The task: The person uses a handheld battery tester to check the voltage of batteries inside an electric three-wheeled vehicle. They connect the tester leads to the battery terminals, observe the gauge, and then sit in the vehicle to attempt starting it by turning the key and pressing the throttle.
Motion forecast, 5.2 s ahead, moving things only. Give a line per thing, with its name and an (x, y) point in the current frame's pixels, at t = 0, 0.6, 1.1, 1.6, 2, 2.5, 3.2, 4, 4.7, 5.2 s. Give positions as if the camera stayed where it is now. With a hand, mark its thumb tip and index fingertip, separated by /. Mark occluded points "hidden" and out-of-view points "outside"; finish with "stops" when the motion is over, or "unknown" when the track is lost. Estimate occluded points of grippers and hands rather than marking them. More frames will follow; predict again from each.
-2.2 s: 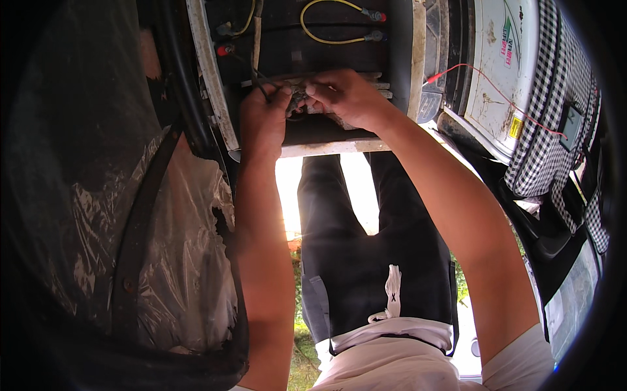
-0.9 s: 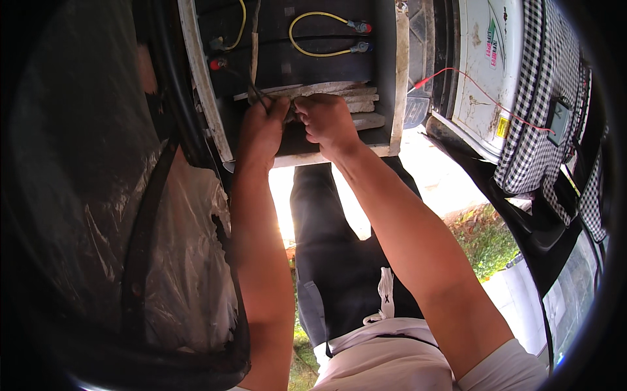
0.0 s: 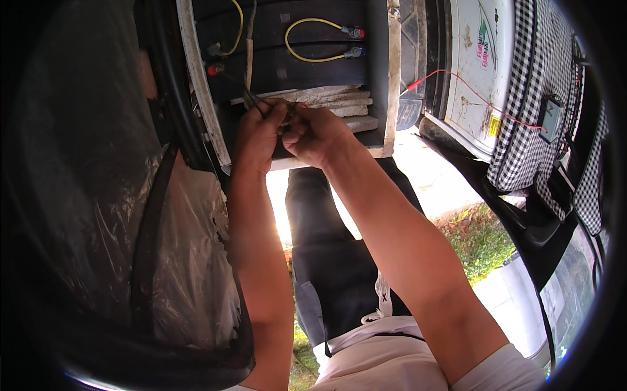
left hand: (282, 104)/(287, 106) (282, 104)/(288, 109) (283, 103)/(284, 113) (284, 102)/(281, 113) (283, 104)/(286, 111) (277, 100)/(280, 104) (281, 117)/(266, 114) (284, 116)/(266, 105) (280, 120)/(269, 118) (278, 121)/(266, 115)
right hand: (295, 107)/(297, 108) (297, 111)/(299, 111) (301, 114)/(302, 117) (298, 110)/(300, 117) (296, 115)/(294, 120) (331, 132)/(331, 133) (401, 390)/(414, 378) outside (291, 123)/(286, 117) (288, 122)/(291, 117)

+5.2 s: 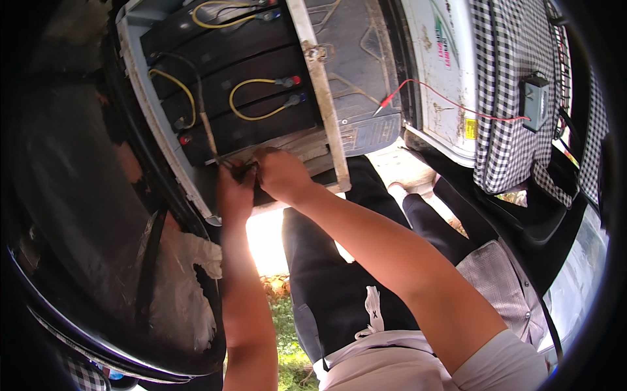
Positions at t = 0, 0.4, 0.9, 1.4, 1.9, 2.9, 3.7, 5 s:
gray handheld battery tester: (535, 104) (535, 104) (535, 104) (535, 104) (538, 98) (421, 351) (397, 361) outside
checkered hinged seat with backrest: (108, 230) (108, 230) (108, 230) (108, 230) (108, 230) (66, 178) (250, 48) (250, 48)
battery cable with connector: (245, 169) (243, 171) (221, 171) (208, 178) (208, 178) hidden hidden hidden
left hand: (251, 169)/(241, 165) (255, 170)/(242, 169) (242, 175)/(205, 174) (260, 193)/(248, 186) outside (108, 371)/(119, 358) (362, 385)/(319, 381) outside
right hand: (258, 170)/(261, 164) (261, 170)/(259, 163) (353, 180)/(348, 167) (546, 127)/(537, 128) (539, 105)/(524, 103) (452, 315)/(430, 292) (410, 345)/(412, 324) (55, 322)/(52, 305)

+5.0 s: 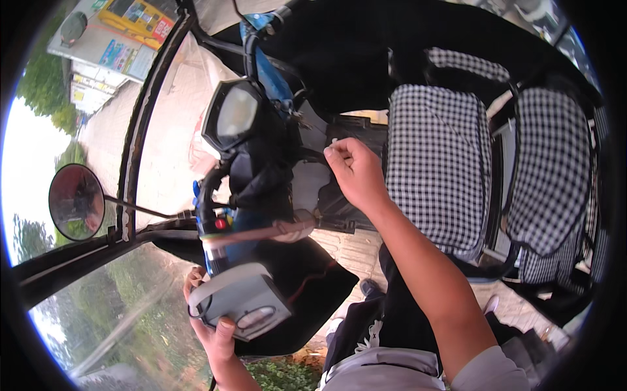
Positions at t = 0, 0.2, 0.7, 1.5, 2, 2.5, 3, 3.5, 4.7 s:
gray handheld battery tester: (243, 305) (253, 284) (277, 259) (277, 259) (274, 264) (279, 272) (289, 265) (289, 273) (273, 250)
ignition key bunch: (299, 117) (287, 106) (290, 110) (287, 113) (278, 105) stops
left hand: (226, 332)/(200, 282) (249, 297)/(221, 263) (283, 281)/(245, 260) (283, 280)/(244, 260) (280, 281)/(240, 261) (282, 281)/(242, 266) (274, 278)/(242, 262) (262, 274)/(233, 258) (231, 263)/(212, 253)
right hand: (328, 162)/(333, 158) (294, 114)/(302, 108) (291, 123)/(300, 124) (290, 113)/(296, 129) (309, 202)/(308, 194) (309, 286)/(280, 255) (325, 276)/(306, 249) (324, 286)/(300, 253) (298, 36)/(293, 31)

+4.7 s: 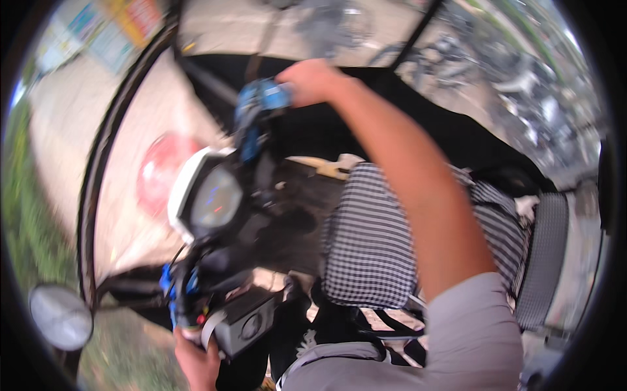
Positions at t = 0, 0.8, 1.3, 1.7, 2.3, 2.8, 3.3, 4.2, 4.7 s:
gray handheld battery tester: (245, 323) (236, 317) (238, 313) (232, 325) (240, 327) (255, 324) (262, 321) (250, 321) (241, 320)
electric three-wheeled vehicle: (299, 220) (299, 220) (299, 220) (299, 220) (254, 217) (260, 213) (258, 215) stops
left hand: (210, 336)/(186, 324) (194, 321)/(178, 313) (205, 336)/(181, 325) (221, 346)/(188, 330) (212, 340)/(185, 331) (234, 341)/(208, 338) (240, 339)/(213, 339) (226, 337)/(202, 334) (220, 335)/(198, 333)
right hand: (292, 102)/(287, 92) (276, 96)/(272, 90) (288, 103)/(288, 98) (298, 99)/(294, 91) (288, 99)/(282, 88) (276, 83)/(268, 79) (261, 77)/(262, 71) (291, 91)/(286, 81) (304, 100)/(303, 90)

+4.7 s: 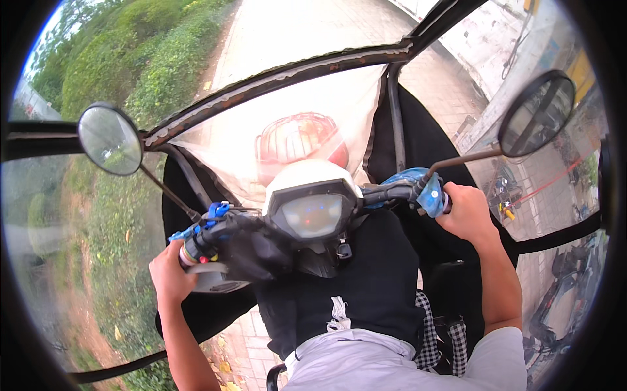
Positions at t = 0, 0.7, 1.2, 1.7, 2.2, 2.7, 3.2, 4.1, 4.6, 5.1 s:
gray handheld battery tester: (218, 279) (218, 279) (220, 282) (213, 285) (207, 282) (214, 283) (214, 286) outside outside outside
ignition key bunch: (344, 250) (344, 250) (344, 250) (347, 253) (344, 253) (347, 253) (337, 271) hidden hidden hidden
electric three-wheeled vehicle: (318, 249) (322, 240) (320, 245) (321, 262) stops
left hand: (193, 265)/(184, 245) (195, 260)/(186, 241) (196, 264)/(187, 244) (190, 280)/(186, 245) (189, 278)/(189, 241) (188, 268)/(190, 226) (187, 268)/(191, 262) (187, 390)/outside outside outside
right hand: (442, 210)/(449, 202) (438, 214)/(445, 193) (439, 207)/(444, 187) (350, 257)/(357, 246) (333, 250)/(332, 254) (340, 255)/(360, 252) (277, 388)/outside outside outside outside

